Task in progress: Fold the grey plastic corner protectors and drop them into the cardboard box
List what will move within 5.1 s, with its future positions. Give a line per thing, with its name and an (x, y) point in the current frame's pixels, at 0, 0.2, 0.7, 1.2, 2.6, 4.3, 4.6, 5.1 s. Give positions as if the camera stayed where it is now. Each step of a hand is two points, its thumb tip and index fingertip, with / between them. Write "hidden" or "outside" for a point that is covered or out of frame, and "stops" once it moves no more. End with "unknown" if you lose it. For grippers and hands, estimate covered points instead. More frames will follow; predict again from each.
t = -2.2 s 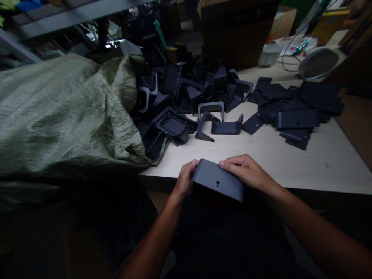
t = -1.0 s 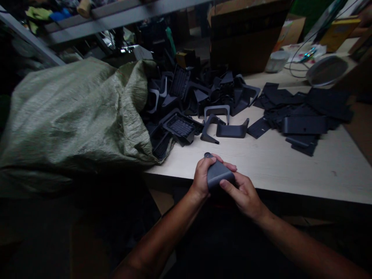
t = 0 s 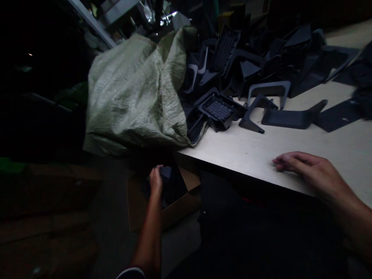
grey U-shaped plastic bracket: (289, 119) (289, 119) (289, 119) (289, 119) (267, 119) hidden (246, 179) (244, 164)
grey plastic cover plate with keyhole: outside outside outside outside outside outside (315, 149) (290, 156)
left hand: (159, 166)/(163, 167) (165, 171)/(165, 172) (242, 172)/(246, 156) (326, 199)/(356, 199) (201, 185)/(194, 184) unknown
right hand: (282, 156)/(278, 159) (283, 156)/(279, 160) (250, 157)/(251, 159) unknown

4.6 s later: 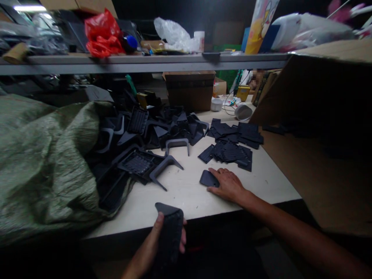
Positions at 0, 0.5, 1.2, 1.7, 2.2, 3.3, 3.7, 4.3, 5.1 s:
grey U-shaped plastic bracket: (169, 236) (164, 219) (162, 215) (157, 211) (161, 222) (174, 224) (172, 206) (164, 208) (161, 217)
grey plastic cover plate with keyhole: (210, 180) (193, 195) (174, 213) (170, 215) (171, 231) (178, 228) (176, 202) (167, 226) (171, 232)
left hand: (160, 212)/(183, 224) (140, 202)/(165, 193) (154, 196)/(175, 193) (153, 201)/(172, 189) (154, 194)/(159, 199) (163, 202)/(162, 221) (157, 201)/(162, 204) (154, 195)/(169, 199) (159, 196)/(161, 198)
right hand: (210, 187)/(210, 168) (197, 210)/(194, 187) (172, 232)/(172, 205) (170, 215)/(173, 194) (166, 230)/(166, 217) (177, 204)/(185, 215) (185, 177)/(190, 181) (171, 235)/(172, 231) (163, 233)/(165, 222)

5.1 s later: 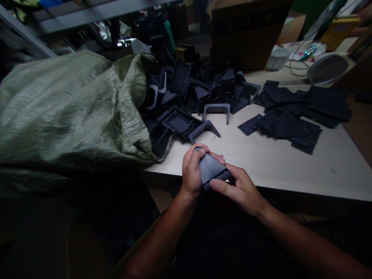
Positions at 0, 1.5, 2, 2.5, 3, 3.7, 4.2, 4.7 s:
grey U-shaped plastic bracket: (210, 167) (213, 167) (216, 161) (218, 158) (215, 155) (211, 152) (206, 153) (206, 159)
grey plastic cover plate with keyhole: (217, 181) (220, 182) (221, 171) (222, 167) (220, 162) (215, 159) (211, 160) (212, 165)
left hand: (206, 150)/(207, 152) (208, 144)/(211, 149) (207, 132)/(212, 144) (213, 126)/(216, 138) (210, 124)/(213, 137) (202, 123)/(206, 135) (200, 126)/(203, 133) unknown
right hand: (211, 180)/(209, 173) (215, 181)/(211, 168) (214, 171)/(212, 163) (215, 167)/(215, 161) (213, 166)/(213, 160) (212, 161)/(212, 156) (220, 158)/(215, 156) (221, 161)/(216, 161)

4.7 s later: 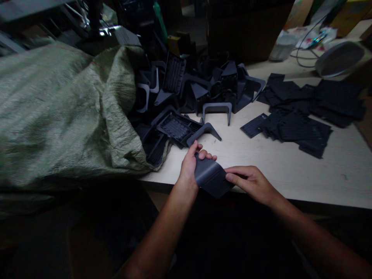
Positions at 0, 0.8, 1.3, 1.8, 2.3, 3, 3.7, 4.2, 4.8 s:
grey U-shaped plastic bracket: (208, 172) (213, 177) (226, 185) (203, 161) (215, 171) (214, 176) (176, 215) hidden hidden
grey plastic cover plate with keyhole: (214, 180) (221, 188) (231, 187) (205, 156) (218, 190) (220, 189) (179, 226) hidden hidden
right hand: (225, 176)/(218, 174) (228, 176)/(224, 185) (226, 168)/(223, 177) (239, 161)/(233, 167) (223, 192)/(215, 187) (212, 195)/(214, 184) (220, 182)/(219, 176) unknown

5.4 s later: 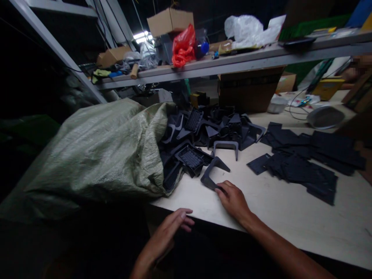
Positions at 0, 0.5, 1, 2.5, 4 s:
grey U-shaped plastic bracket: (211, 170) (195, 198) (186, 215) (210, 211) (212, 210)
grey plastic cover plate with keyhole: hidden (316, 173) (316, 175) (224, 216) (227, 235)
left hand: (185, 213)/(193, 213) (189, 184)/(201, 178) (176, 194)/(192, 194) (197, 188)/(219, 190) (206, 187)/(213, 187)
right hand: (217, 189)/(214, 188) (224, 221)/(220, 209) (291, 181)/(288, 171) (222, 227)/(220, 202) (222, 215)/(219, 217)

